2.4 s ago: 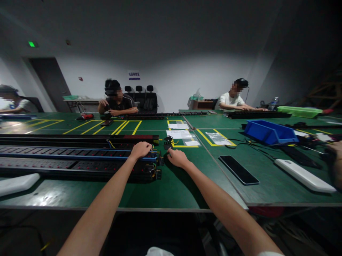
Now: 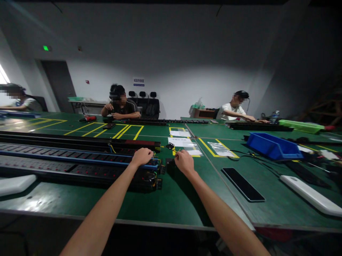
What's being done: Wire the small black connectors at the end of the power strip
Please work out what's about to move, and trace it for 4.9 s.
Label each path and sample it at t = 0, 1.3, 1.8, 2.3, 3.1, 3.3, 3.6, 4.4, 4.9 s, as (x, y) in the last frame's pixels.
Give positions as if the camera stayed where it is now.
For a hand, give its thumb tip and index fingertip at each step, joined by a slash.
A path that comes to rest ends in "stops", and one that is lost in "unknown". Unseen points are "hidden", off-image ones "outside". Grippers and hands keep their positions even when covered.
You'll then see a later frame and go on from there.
right hand: (178, 157)/(176, 157) (180, 156)/(179, 158) (178, 161)/(177, 161) (170, 160)/(175, 162) (172, 163)/(174, 161) stops

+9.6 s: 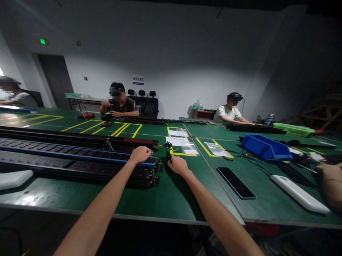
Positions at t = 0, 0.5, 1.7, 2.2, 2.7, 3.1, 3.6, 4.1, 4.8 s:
black plastic end cap: (168, 156) (168, 157) (169, 157) (169, 156) (161, 156) (160, 156) stops
right hand: (170, 161)/(171, 160) (170, 161)/(171, 160) (170, 161)/(171, 160) (169, 158)/(169, 159) (161, 154)/(162, 159) (158, 151)/(160, 159) (160, 149)/(157, 155) (159, 149)/(156, 154) (160, 146)/(153, 152)

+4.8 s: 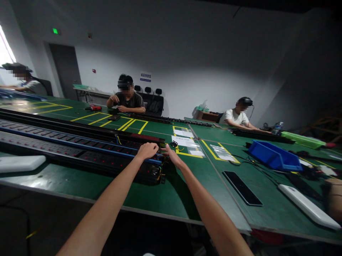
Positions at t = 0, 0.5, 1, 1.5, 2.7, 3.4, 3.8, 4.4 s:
left hand: (157, 147)/(158, 149) (157, 146)/(158, 149) (157, 146)/(157, 148) (155, 144)/(155, 147) (153, 188)/(143, 194) (149, 192)/(146, 199) stops
right hand: (167, 144)/(160, 149) (168, 144)/(160, 149) (168, 144)/(160, 149) (172, 156)/(172, 154) (171, 157)/(170, 157) stops

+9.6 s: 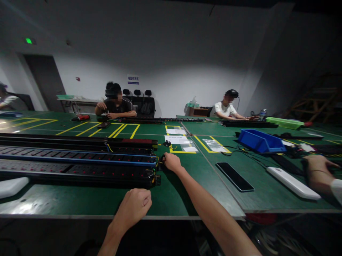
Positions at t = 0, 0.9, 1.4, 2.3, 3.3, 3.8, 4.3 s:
right hand: (165, 158)/(165, 158) (165, 158)/(165, 158) (165, 158)/(165, 158) (172, 153)/(173, 148) (173, 151)/(174, 149) (173, 151)/(171, 151) (172, 143)/(171, 143)

